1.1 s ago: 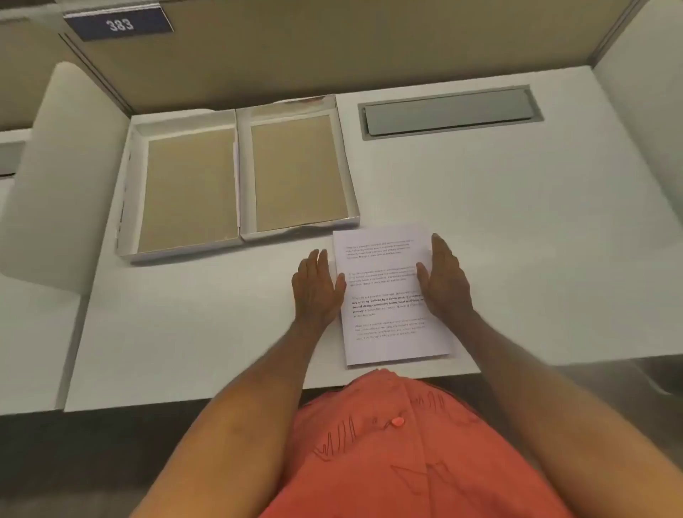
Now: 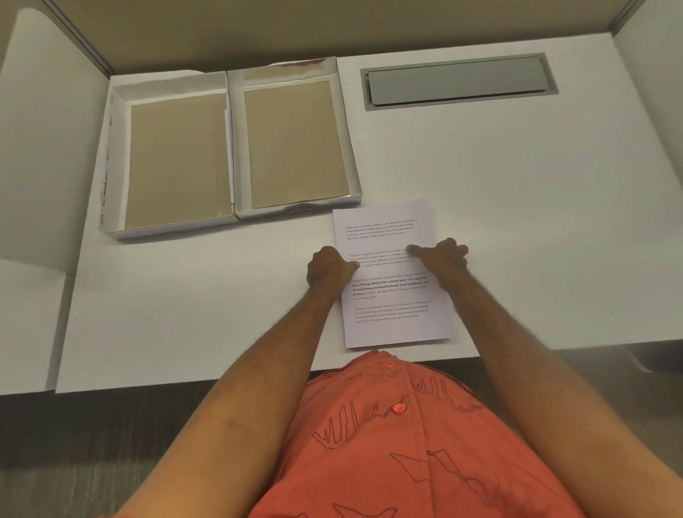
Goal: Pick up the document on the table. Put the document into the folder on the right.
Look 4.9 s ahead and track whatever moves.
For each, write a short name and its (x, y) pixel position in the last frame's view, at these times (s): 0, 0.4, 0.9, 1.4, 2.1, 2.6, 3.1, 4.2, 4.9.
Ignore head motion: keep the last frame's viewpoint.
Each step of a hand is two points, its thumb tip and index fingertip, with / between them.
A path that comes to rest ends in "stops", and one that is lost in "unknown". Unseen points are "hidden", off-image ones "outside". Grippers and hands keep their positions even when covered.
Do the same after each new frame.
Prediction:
stack of printed white paper: (391, 274) (391, 272) (390, 266) (379, 191) (385, 210) (296, 95) (284, 125) (265, 129) (275, 131)
left hand: (358, 264)/(338, 265) (359, 265)/(339, 265) (357, 247)/(328, 246) (326, 195)/(327, 176) (337, 232)/(339, 210) (261, 128)/(256, 113) (259, 141)/(257, 141) (246, 161)/(242, 137) (152, 181)/(121, 167)
right hand: (408, 247)/(439, 250) (414, 252)/(420, 252) (418, 245)/(425, 240) (423, 198)/(433, 174) (415, 226)/(413, 204) (349, 124)/(359, 98) (327, 137)/(332, 118) (305, 150)/(311, 128) (226, 185)/(228, 161)

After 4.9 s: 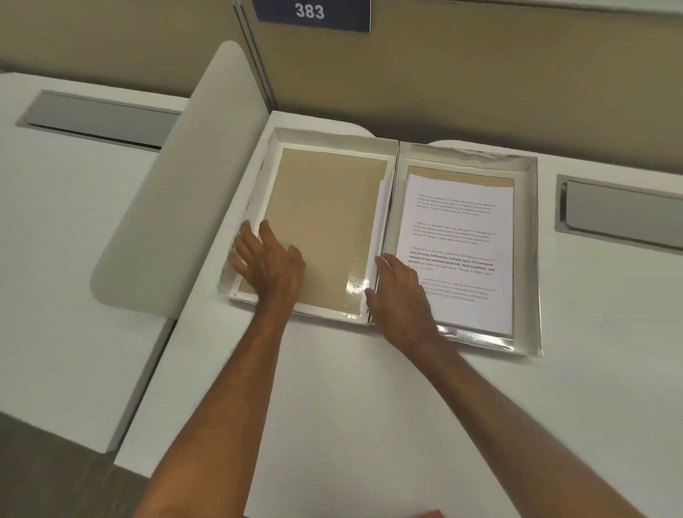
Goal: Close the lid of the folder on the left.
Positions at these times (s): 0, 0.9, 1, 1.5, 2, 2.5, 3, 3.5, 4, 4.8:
hinged box folder lid: (317, 226) (316, 203) (317, 193) (399, 169) (458, 236) (465, 245) (465, 247) (461, 246) (461, 246) (466, 255)
left hand: (289, 252)/(262, 228) (237, 202)/(236, 196) (234, 181)/(243, 180) (364, 250)/(366, 242) (388, 280)/(371, 273) (381, 296)/(387, 268) (383, 292)/(378, 264) (384, 290)/(374, 266) (379, 289)/(373, 265) (426, 298)/(408, 251)
right hand: (373, 290)/(381, 258) (374, 300)/(385, 262) (374, 297)/(382, 263) (472, 244)/(456, 235) (557, 280)/(555, 263) (547, 311)/(547, 291) (544, 313)/(543, 299) (535, 319)/(530, 305) (536, 318)/(529, 306) (513, 322)/(545, 294)

